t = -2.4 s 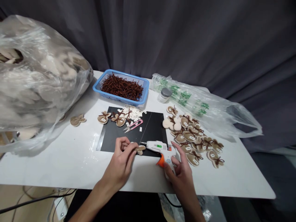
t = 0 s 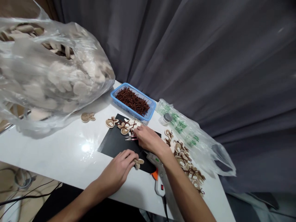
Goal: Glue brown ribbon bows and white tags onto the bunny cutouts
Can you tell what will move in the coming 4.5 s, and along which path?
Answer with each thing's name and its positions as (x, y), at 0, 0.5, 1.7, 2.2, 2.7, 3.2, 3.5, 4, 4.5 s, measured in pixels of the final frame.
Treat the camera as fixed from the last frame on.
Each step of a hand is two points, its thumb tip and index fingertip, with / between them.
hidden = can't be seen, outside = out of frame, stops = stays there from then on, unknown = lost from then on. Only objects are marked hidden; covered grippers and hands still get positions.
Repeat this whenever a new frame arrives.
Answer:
pink thread snips: (134, 138) (152, 134) (147, 164) (143, 164) (143, 164) (144, 161) (145, 156) (139, 152) (145, 155)
tan bunny cutout: (137, 162) (137, 161) (138, 159) (137, 159) (137, 159) (137, 159) (137, 160) (138, 162) (142, 169)
left hand: (134, 161)/(140, 163) (134, 159)/(140, 161) (134, 158)/(138, 161) (134, 158)/(138, 161) (134, 158)/(138, 160) (134, 158)/(137, 160) (133, 158)/(138, 160) (130, 166)/(145, 164) (134, 171)/(147, 173)
right hand: (142, 137)/(135, 137) (149, 138)/(155, 144) (149, 163)/(144, 168) (146, 158)/(144, 174) (144, 156)/(142, 170) (144, 154)/(144, 173) (147, 154)/(144, 172) (144, 159)/(139, 151) (148, 166)/(144, 169)

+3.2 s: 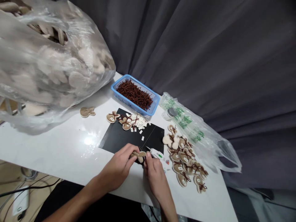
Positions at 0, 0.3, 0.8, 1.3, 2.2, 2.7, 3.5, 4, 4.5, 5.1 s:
pink thread snips: (146, 158) (147, 153) (141, 148) (150, 155) stops
tan bunny cutout: (139, 155) (139, 156) (140, 159) (146, 168) (144, 169) (140, 167) (142, 167) (146, 161) (141, 152) (138, 152)
left hand: (136, 155)/(139, 157) (135, 155)/(140, 157) (132, 164)/(149, 163) (137, 169)/(151, 172) (156, 180)/(145, 166) (152, 168)/(145, 164) (152, 167)/(146, 166) (153, 164)/(144, 161) (141, 152)/(132, 148) (144, 155)/(137, 151)
right hand: (147, 151)/(146, 169) (150, 151)/(147, 169) (146, 156)/(141, 147) (152, 166)/(148, 169) (153, 166)/(149, 172) (151, 166)/(145, 171) (149, 158)/(148, 156) (151, 163)/(154, 157) (145, 153)/(142, 148) (143, 151)/(141, 150)

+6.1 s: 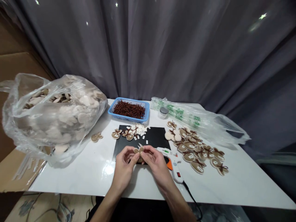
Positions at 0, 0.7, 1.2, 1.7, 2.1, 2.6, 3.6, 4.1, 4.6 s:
tan bunny cutout: (139, 154) (141, 152) (143, 152) (139, 152) (137, 152) (140, 153) (131, 158) (126, 160) (127, 158)
left hand: (141, 152)/(138, 153) (142, 152)/(140, 153) (145, 155)/(144, 153) (142, 157)/(139, 156) (141, 156)/(139, 158) (142, 159)/(141, 161) (130, 158)/(130, 166) (122, 165)/(124, 160) (125, 174)/(131, 160)
right hand: (140, 151)/(139, 150) (142, 151)/(146, 147) (144, 151)/(148, 151) (140, 158)/(145, 158) (140, 156)/(145, 161) (143, 157)/(147, 155) (141, 163)/(139, 167) (144, 165)/(142, 162) (136, 164)/(130, 159)

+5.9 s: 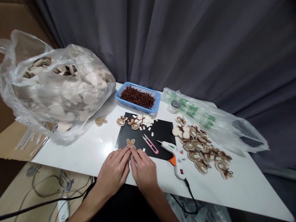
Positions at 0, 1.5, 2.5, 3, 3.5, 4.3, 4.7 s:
white and orange glue gun: (176, 154) (178, 149) (181, 149) (172, 148) (156, 148) stops
right hand: (134, 155)/(129, 147) (175, 154)/(176, 149) (181, 151)/(190, 146) (162, 152)/(178, 142) (152, 157)/(157, 141) (153, 158)/(156, 141) (154, 158)/(157, 141)

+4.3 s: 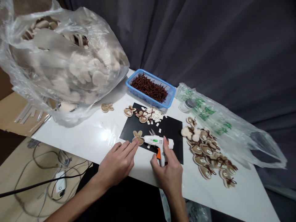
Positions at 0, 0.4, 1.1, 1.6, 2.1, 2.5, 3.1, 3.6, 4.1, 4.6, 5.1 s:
white and orange glue gun: (160, 144) (160, 145) (162, 145) (161, 145) (162, 148) (178, 146) stops
brown ribbon bow: hidden hidden hidden hidden hidden hidden hidden (163, 93) (168, 102) (149, 151) (150, 150)
right hand: (157, 153)/(163, 137) (158, 154)/(165, 137) (159, 154)/(165, 137) (159, 155)/(165, 137) (159, 155)/(167, 140) (167, 149)/(184, 140) (180, 138)/(190, 132) (161, 92)/(160, 94) (167, 100)/(170, 100) (154, 152)/(150, 148) (152, 151)/(149, 145)

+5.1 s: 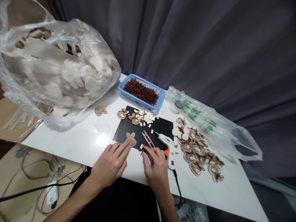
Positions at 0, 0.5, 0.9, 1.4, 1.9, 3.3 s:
brown ribbon bow: (143, 152) (142, 151) (142, 151) (138, 149) (135, 147) (130, 138)
right hand: (145, 152)/(142, 147) (146, 151)/(142, 149) (147, 150)/(144, 153) (142, 146)/(139, 149) (136, 146)/(135, 148) (128, 135)/(129, 141)

